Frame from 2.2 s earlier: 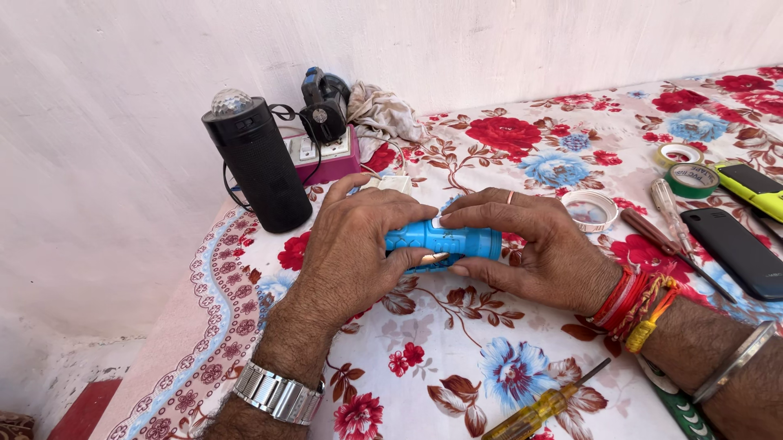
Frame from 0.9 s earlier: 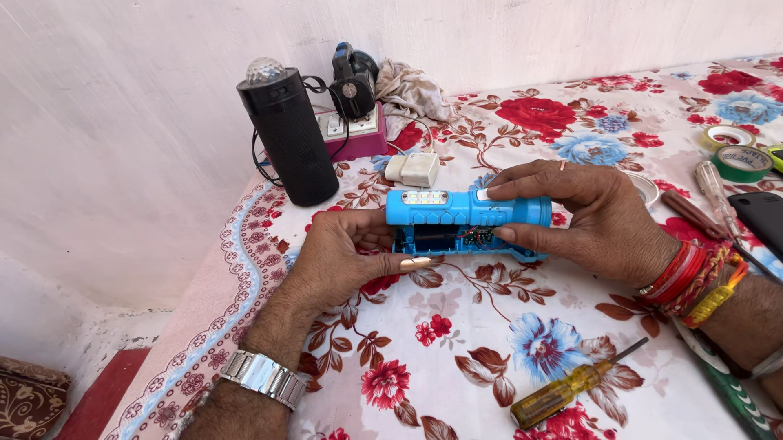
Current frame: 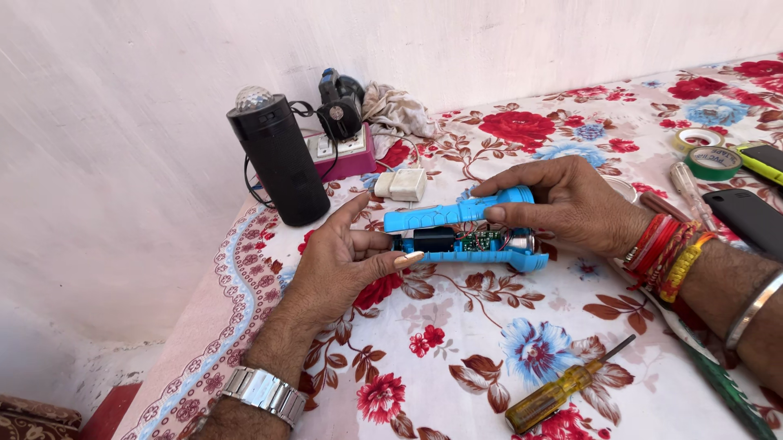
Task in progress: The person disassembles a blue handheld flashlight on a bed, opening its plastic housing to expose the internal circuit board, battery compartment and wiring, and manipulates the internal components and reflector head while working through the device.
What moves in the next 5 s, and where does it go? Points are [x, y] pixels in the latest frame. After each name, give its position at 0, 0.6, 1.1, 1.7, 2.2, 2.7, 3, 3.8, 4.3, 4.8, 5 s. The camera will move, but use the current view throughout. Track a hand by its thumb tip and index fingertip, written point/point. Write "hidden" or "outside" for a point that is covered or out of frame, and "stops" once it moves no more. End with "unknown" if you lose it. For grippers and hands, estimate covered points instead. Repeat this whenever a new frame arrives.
blue flashlight housing half with LED panel and switch: [458, 213] [459, 212] [454, 212] [458, 228] [460, 233] [465, 217] [454, 212] [453, 215] [445, 215] [450, 207] [475, 203]
blue flashlight housing half with battery and circuit board: [467, 249] [469, 250] [466, 249] [462, 253] [464, 257] [466, 242] [449, 239] [449, 238] [440, 238] [443, 227] [472, 223]
left hand: [403, 257]/[362, 196] [398, 249]/[348, 196] [397, 250]/[333, 200] [398, 250]/[351, 204] [399, 261]/[399, 233] [396, 217]/[374, 199] [407, 207]/[397, 205] [413, 209]/[409, 213] [404, 209]/[396, 204] [408, 203]/[390, 185] [438, 216]/[412, 182]
right hand: [492, 216]/[474, 199] [495, 201]/[474, 195] [490, 206]/[472, 197] [492, 237]/[475, 214] [500, 250]/[480, 221] [497, 230]/[481, 207] [488, 238]/[479, 211] [484, 237]/[455, 206] [477, 244]/[452, 210] [481, 259]/[453, 198] [510, 247]/[486, 197]

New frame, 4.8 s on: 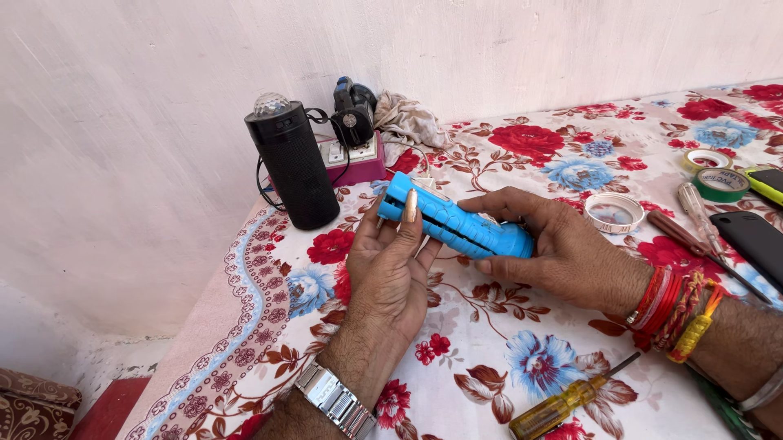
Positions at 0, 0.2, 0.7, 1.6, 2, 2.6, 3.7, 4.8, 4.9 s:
blue flashlight housing half with LED panel and switch: [458, 216] [482, 213] [483, 234] [474, 239] [475, 239] [474, 235] [470, 230] [469, 215] [454, 217]
blue flashlight housing half with battery and circuit board: [450, 236] [478, 233] [483, 252] [476, 256] [477, 256] [476, 251] [470, 249] [464, 244] [450, 248]
left hand: [416, 211]/[399, 192] [445, 225]/[420, 190] [430, 267]/[424, 216] [426, 275]/[418, 236] [427, 281]/[418, 244] [425, 280]/[416, 243] [420, 277]/[413, 222] [465, 274]/[429, 173] [485, 265]/[441, 157]
right hand: [487, 269]/[460, 207] [515, 259]/[493, 208] [514, 268]/[480, 224] [502, 262]/[471, 230] [502, 262]/[471, 229] [520, 255]/[487, 206] [516, 263]/[497, 212] [542, 249]/[492, 225] [523, 252]/[477, 234]

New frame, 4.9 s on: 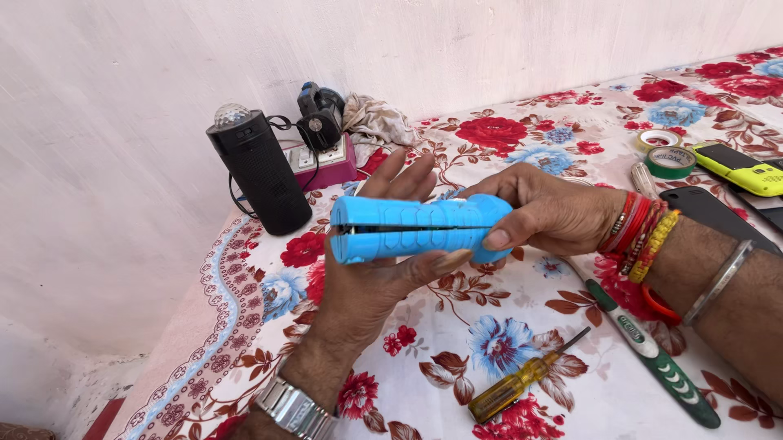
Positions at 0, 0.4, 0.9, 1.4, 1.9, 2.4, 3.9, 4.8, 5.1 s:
blue flashlight housing half with LED panel and switch: [421, 213] [420, 181] [413, 204] [403, 225] [400, 225] [406, 225] [355, 193] [377, 229] [386, 238]
blue flashlight housing half with battery and circuit board: [420, 243] [416, 207] [419, 228] [407, 250] [404, 246] [410, 246] [404, 222] [417, 235] [426, 246]
left hand: [447, 257]/[403, 156] [456, 169]/[446, 174] [412, 211]/[393, 205] [410, 224]/[392, 214] [427, 232]/[403, 208] [429, 268]/[420, 198] [383, 206]/[369, 159] [407, 264]/[404, 209] [415, 273]/[414, 229]
right hand: [491, 241]/[449, 228] [482, 215]/[441, 229] [462, 230]/[445, 169] [442, 277]/[440, 226] [451, 272]/[448, 230] [451, 255]/[454, 186] [451, 246]/[444, 208] [450, 255]/[450, 221] [441, 271]/[441, 227]

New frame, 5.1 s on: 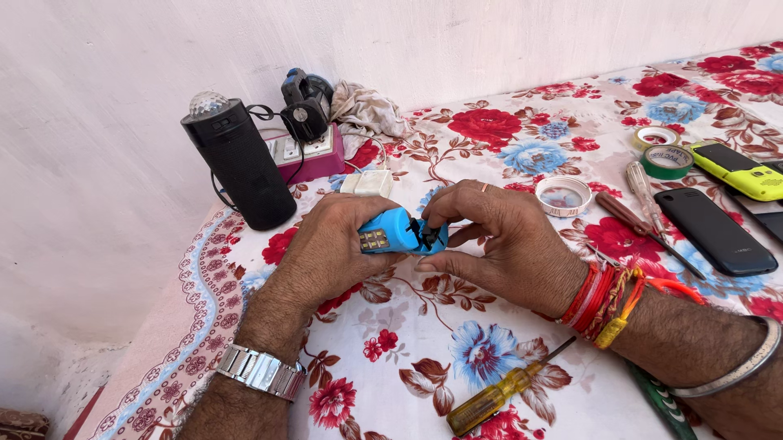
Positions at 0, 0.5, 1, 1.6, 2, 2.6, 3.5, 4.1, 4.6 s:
blue flashlight housing half with LED panel and switch: [373, 233] [372, 236] [376, 241] [374, 235] [372, 232] [365, 229] [369, 206] [365, 215] [364, 215]
blue flashlight housing half with battery and circuit board: [414, 243] [417, 241] [422, 247] [417, 246] [416, 246] [407, 244] [404, 220] [405, 221] [403, 248]
left hand: [403, 270]/[403, 225] [407, 261]/[403, 218] [405, 265]/[408, 225] [403, 266]/[406, 225] [406, 264]/[409, 223] [408, 261]/[406, 222] [397, 261]/[367, 142] [425, 235]/[419, 196] [425, 262]/[434, 192]
right hand: [428, 270]/[429, 225] [436, 261]/[434, 221] [439, 254]/[434, 234] [436, 245]/[435, 189] [446, 230]/[437, 194] [452, 250]/[433, 234] [441, 244]/[442, 205] [447, 243]/[444, 213] [439, 239]/[430, 246]

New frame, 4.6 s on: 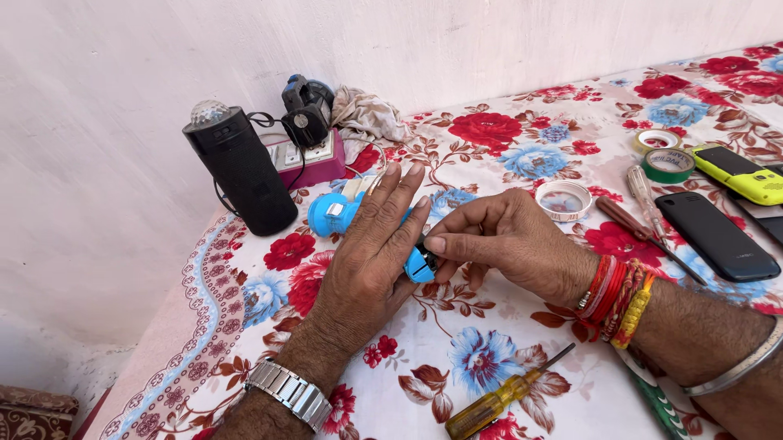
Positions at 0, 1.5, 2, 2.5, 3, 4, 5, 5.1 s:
blue flashlight housing half with LED panel and switch: [365, 220] [382, 213] [381, 211] [382, 211] [390, 205] stops
blue flashlight housing half with battery and circuit board: [404, 253] [409, 252] [411, 250] [412, 249] [417, 247] [418, 240] stops
right hand: [440, 244]/[431, 250] [444, 268]/[435, 243] [449, 267]/[442, 249] [447, 270]/[438, 241] [453, 280]/[431, 247] [420, 291]/[437, 250] [442, 263]/[437, 223] [444, 259]/[435, 231]

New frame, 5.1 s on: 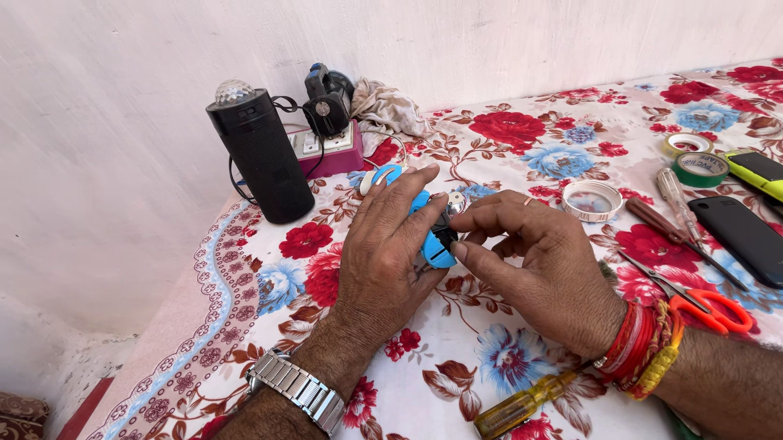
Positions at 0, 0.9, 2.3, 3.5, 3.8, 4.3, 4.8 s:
blue flashlight housing half with LED panel and switch: [407, 193] [406, 192] [405, 202] [407, 241] [422, 240] stops
blue flashlight housing half with battery and circuit board: [439, 233] [435, 235] [434, 240] [450, 219] [457, 221] [475, 230] [470, 243]
left hand: [450, 268]/[445, 200] [454, 266]/[445, 203] [447, 272]/[441, 206] [455, 294]/[429, 215] [431, 246]/[447, 182] [463, 258]/[480, 211] [464, 282]/[476, 240]
right hand: [463, 255]/[455, 226] [457, 262]/[449, 239] [458, 239]/[450, 225] [477, 258]/[473, 205] [497, 256]/[481, 212] [506, 262]/[486, 217] [507, 256]/[492, 228]

